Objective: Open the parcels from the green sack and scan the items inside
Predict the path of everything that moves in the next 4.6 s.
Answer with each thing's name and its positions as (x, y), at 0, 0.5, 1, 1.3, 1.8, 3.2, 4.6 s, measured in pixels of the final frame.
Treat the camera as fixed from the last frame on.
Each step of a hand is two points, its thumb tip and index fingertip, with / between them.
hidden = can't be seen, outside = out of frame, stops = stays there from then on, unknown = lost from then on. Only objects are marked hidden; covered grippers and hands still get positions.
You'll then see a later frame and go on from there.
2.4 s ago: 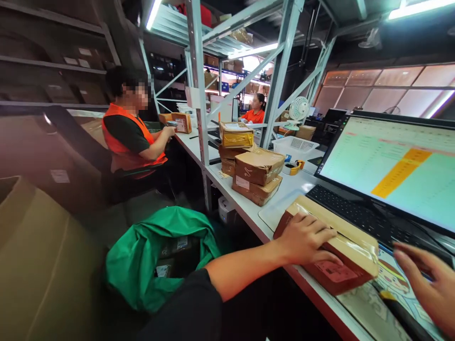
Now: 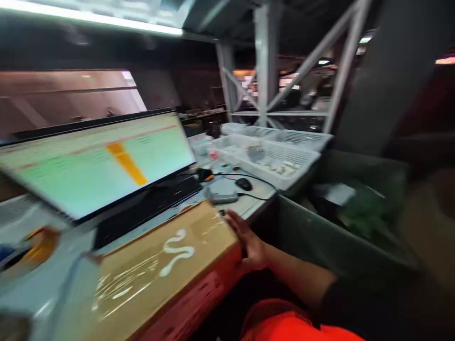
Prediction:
brown cardboard box with white scribble: (167, 275) outside hidden hidden hidden hidden hidden
flat white product box: hidden hidden (121, 254) (102, 281) (124, 255) (108, 272) (110, 273)
grey barcode scanner: (222, 196) (222, 196) (222, 196) (212, 199) (204, 218) (200, 218) (223, 190)
right hand: (241, 283)/(219, 219) outside (269, 177)/(267, 174) (215, 204)/(216, 191) (207, 226)/(204, 219) (207, 222)/(204, 219) (182, 202)/(179, 196)

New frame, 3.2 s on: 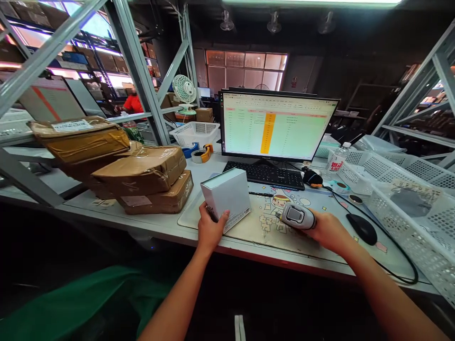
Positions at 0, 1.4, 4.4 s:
crumpled taped cardboard parcel: (141, 170) (141, 170) (157, 176)
grey barcode scanner: (299, 218) (331, 208) (323, 210)
left hand: (226, 211)/(210, 202) (226, 212)/(211, 204) (140, 169)/(130, 169)
right hand: (303, 228)/(301, 222) (282, 187)/(281, 179) (328, 212)/(335, 202)

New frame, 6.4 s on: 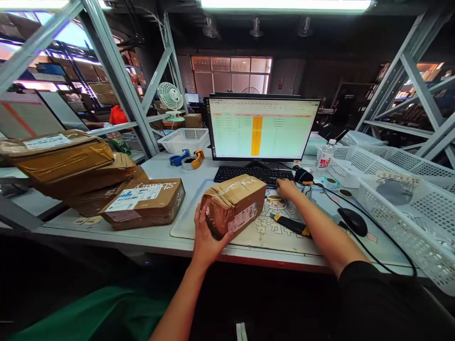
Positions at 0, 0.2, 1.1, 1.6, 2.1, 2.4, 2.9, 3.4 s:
crumpled taped cardboard parcel: (234, 206) (234, 204) (234, 200) (243, 204) (242, 209) (242, 207) (244, 209) (244, 211)
yellow and black utility knife: (290, 224) (290, 224) (292, 208) (273, 212) (319, 216) (298, 199) (302, 220) (291, 195)
left hand: (231, 229)/(205, 205) (233, 230)/(205, 205) (228, 224)/(220, 191) (237, 224)/(247, 195) (229, 238)/(200, 200) (230, 227)/(203, 197) (230, 230)/(206, 199) (232, 216)/(214, 183)
right hand: (278, 187)/(277, 186) (273, 185)/(275, 183) (293, 213)/(285, 200) (276, 226)/(269, 204) (308, 209)/(304, 204) (275, 184)/(283, 195) (277, 205)/(289, 216) (290, 200)/(287, 192)

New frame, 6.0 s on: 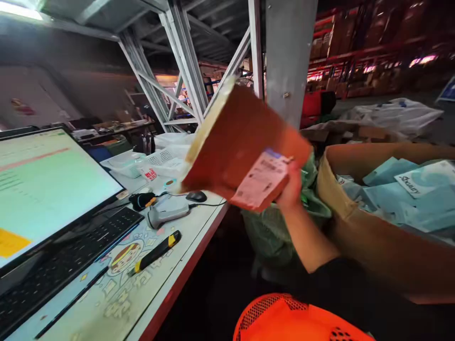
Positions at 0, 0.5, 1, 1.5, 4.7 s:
grey barcode scanner: (168, 214) (168, 214) (168, 214) (157, 220) (163, 226)

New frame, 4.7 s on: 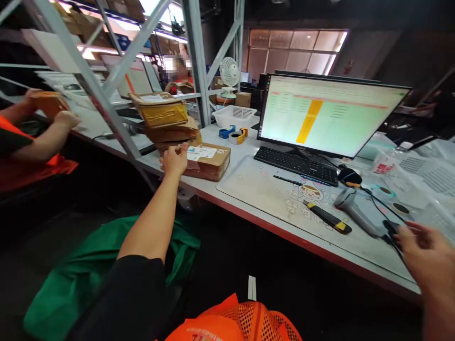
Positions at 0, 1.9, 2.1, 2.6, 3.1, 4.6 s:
cardboard parcel with white and blue label: (203, 161) (268, 178) (268, 176) (266, 175) (272, 177) (259, 170)
grey barcode scanner: (358, 211) (348, 203) (349, 189) (355, 198) (363, 209) (363, 209)
yellow and black utility knife: (328, 217) (328, 217) (328, 217) (328, 217) (328, 217) (341, 202)
left hand: (191, 146)/(183, 151) (265, 194)/(242, 170) (265, 196)/(244, 172) (264, 195)/(243, 172) (265, 197)/(245, 168) (255, 183)/(251, 154)
right hand: (402, 234)/(408, 215) (341, 208)/(350, 205) (341, 190)/(342, 184) (314, 178)/(315, 179) (311, 192)/(312, 187) (329, 190)/(326, 184)

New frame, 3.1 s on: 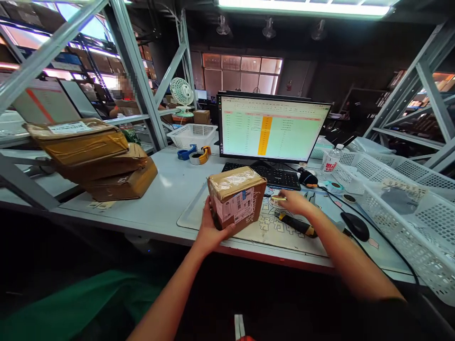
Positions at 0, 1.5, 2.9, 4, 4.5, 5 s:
cardboard parcel with white and blue label: (237, 199) (220, 198) (235, 217) (230, 218) (232, 211) (232, 217)
yellow and black utility knife: (295, 224) (304, 212) (252, 210) (307, 228) stops
left hand: (233, 224)/(207, 195) (219, 213)/(208, 182) (233, 241)/(215, 196) (229, 191)/(227, 192) (224, 176)/(225, 178) (232, 209)/(235, 199)
right hand: (279, 203)/(279, 197) (291, 201)/(289, 196) (262, 211)/(242, 198) (248, 215)/(247, 212) (252, 218)/(241, 208) (255, 238)/(246, 221)

